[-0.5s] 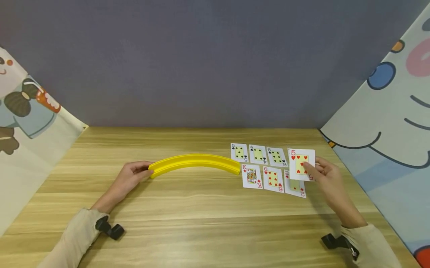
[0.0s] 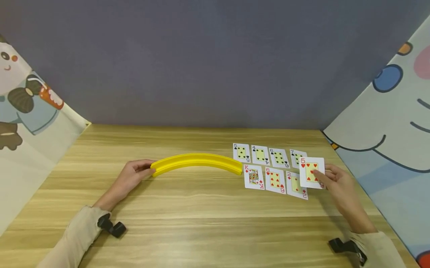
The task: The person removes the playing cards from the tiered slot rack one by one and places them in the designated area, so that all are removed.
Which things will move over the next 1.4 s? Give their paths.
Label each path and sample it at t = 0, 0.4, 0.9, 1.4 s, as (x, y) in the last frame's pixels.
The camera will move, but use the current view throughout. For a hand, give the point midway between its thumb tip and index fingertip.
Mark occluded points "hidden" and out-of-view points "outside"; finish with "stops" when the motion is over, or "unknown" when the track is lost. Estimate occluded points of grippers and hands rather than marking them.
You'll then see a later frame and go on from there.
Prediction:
five of hearts playing card: (312, 173) (316, 177) (320, 188) (320, 189)
right hand: (318, 170) (321, 176) (326, 190) (330, 195)

